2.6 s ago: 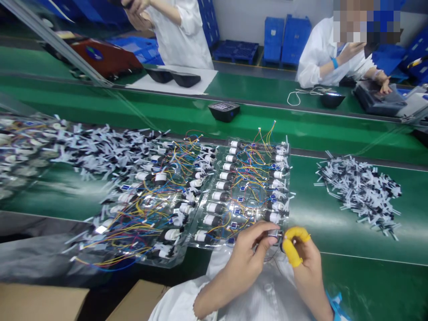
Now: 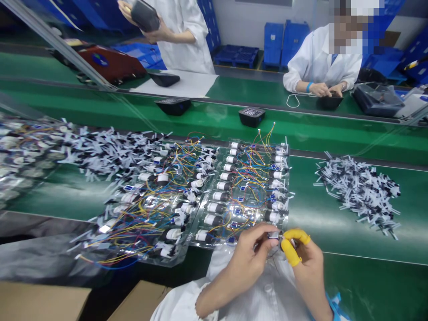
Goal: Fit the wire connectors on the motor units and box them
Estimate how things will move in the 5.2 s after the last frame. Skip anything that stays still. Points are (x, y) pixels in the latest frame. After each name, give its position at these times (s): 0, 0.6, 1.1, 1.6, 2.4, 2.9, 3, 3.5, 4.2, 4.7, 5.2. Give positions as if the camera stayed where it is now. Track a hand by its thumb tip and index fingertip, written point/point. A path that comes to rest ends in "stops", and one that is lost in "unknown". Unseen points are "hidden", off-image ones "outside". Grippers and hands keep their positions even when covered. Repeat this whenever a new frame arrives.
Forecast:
white and black motor unit with wires: (276, 236) (277, 238) (286, 247) (284, 247) (278, 240) (276, 240) (275, 235) (270, 243) (308, 278) (284, 276) (271, 261)
left hand: (274, 238)/(280, 237) (277, 242)/(282, 240) (285, 250)/(288, 250) (283, 248)/(289, 253) (273, 241)/(281, 242) (262, 245)/(280, 246) (268, 238)/(278, 239) (259, 245)/(274, 245) (263, 286)/(273, 296) (238, 267)/(242, 283) (233, 237)/(247, 234)
right hand: (281, 243)/(283, 240) (283, 246)/(283, 242) (292, 253)/(292, 253) (292, 251)/(290, 252) (287, 245)/(282, 247) (283, 243)/(278, 250) (281, 241)/(277, 244) (285, 248)/(273, 247) (326, 296)/(320, 307) (315, 274)/(307, 271) (286, 241)/(280, 239)

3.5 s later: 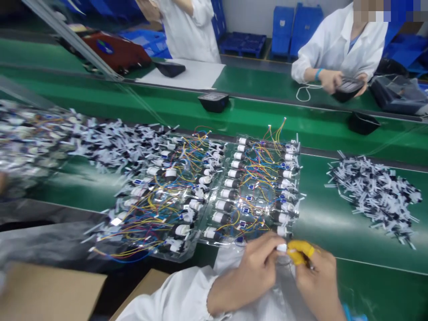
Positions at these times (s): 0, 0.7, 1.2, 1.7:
white and black motor unit with wires: (284, 248) (325, 289) (299, 284) (283, 264)
left hand: (272, 249)/(288, 250) (275, 290)/(286, 301) (251, 271)/(256, 289) (244, 237)/(258, 234)
right hand: (299, 254)/(287, 252) (350, 315)/outside (332, 284)/(322, 279) (298, 244)/(292, 242)

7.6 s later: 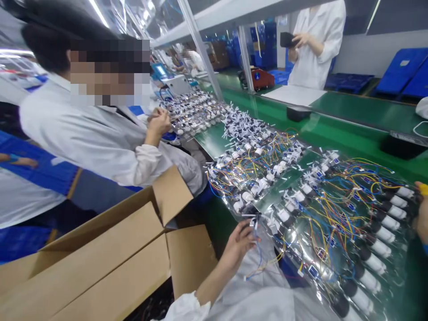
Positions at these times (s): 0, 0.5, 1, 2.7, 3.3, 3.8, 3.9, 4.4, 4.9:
white and black motor unit with wires: (251, 219) (242, 234) (268, 215) hidden (251, 225) (249, 223) (249, 222) (255, 222) (260, 216)
clear plastic tray: (338, 227) (329, 224) (332, 225) (322, 217) (324, 222) stops
left hand: (256, 237)/(254, 226) (249, 230)/(250, 242) (268, 218)/(267, 225) (261, 235)/(270, 235) (249, 236)/(251, 239) (252, 231)/(245, 224) (254, 230)/(250, 224) (259, 227)/(262, 237) (258, 218)/(258, 212)
right hand: (414, 185)/(427, 182) (402, 187)/(419, 185) unknown

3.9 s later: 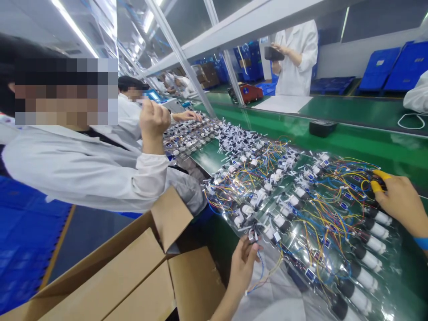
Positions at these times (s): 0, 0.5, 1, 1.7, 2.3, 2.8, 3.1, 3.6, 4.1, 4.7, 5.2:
white and black motor unit with wires: (253, 235) (257, 234) (262, 228) hidden hidden hidden hidden hidden hidden hidden hidden
bunch of wired motor units: (379, 207) (379, 207) (379, 207) (379, 207) (379, 207) (375, 189) (373, 190) outside outside (424, 206) (424, 206)
bunch of wired motor units: (368, 259) (368, 259) (368, 259) (368, 259) (368, 259) (368, 259) (368, 259) (368, 259) (368, 259) (368, 259) (359, 256)
left hand: (258, 243)/(255, 237) (262, 240)/(266, 249) (260, 230)/(259, 224) (342, 152)/(341, 152) (336, 160)/(334, 154) (336, 157)/(334, 155) (336, 156)/(334, 155) (333, 158)/(330, 153) (331, 157)/(327, 151) (331, 157)/(327, 152) (329, 153)/(327, 152)
right hand: (376, 187)/(375, 176) (376, 185)/(375, 176) (375, 184)/(375, 175) (377, 184)/(373, 172) (369, 179)/(363, 167) (355, 193)/(357, 165) (356, 200)/(352, 169) outside outside (365, 211)/(349, 189) (347, 241)/(327, 210)

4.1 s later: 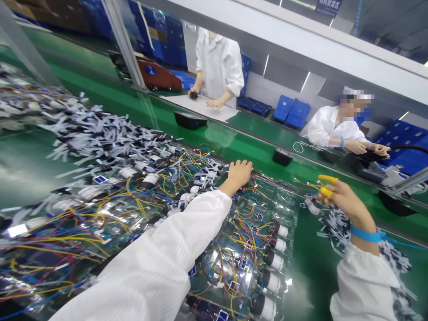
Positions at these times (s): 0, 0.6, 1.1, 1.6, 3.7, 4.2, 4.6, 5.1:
bunch of wired motor units: (316, 203) (308, 208) stops
bunch of wired motor units: (274, 260) (274, 260) (272, 265) (271, 269) hidden (309, 228) (310, 238) (310, 238)
right hand: (318, 191)/(317, 178) (276, 221)/(266, 203) (263, 255)/(248, 228) (262, 273)/(239, 258) unknown

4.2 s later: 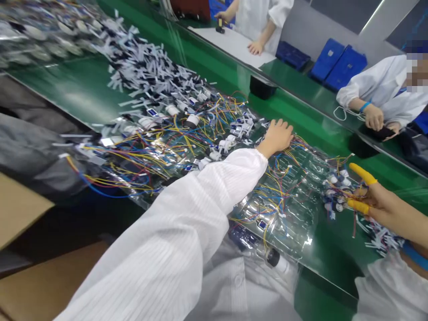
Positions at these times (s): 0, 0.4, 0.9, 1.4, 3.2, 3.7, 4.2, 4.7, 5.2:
bunch of wired motor units: (338, 198) (336, 206) stops
white and black motor unit with wires: (278, 261) (278, 261) (278, 261) (335, 318) (313, 285) outside (344, 304) outside (353, 319)
small black pad with white backing strip: hidden hidden hidden hidden hidden hidden hidden (420, 303) outside
left hand: (292, 135)/(290, 131) (291, 135)/(290, 131) (291, 136)/(291, 131) (295, 135)/(295, 127) (328, 293)/(330, 305) outside outside outside outside

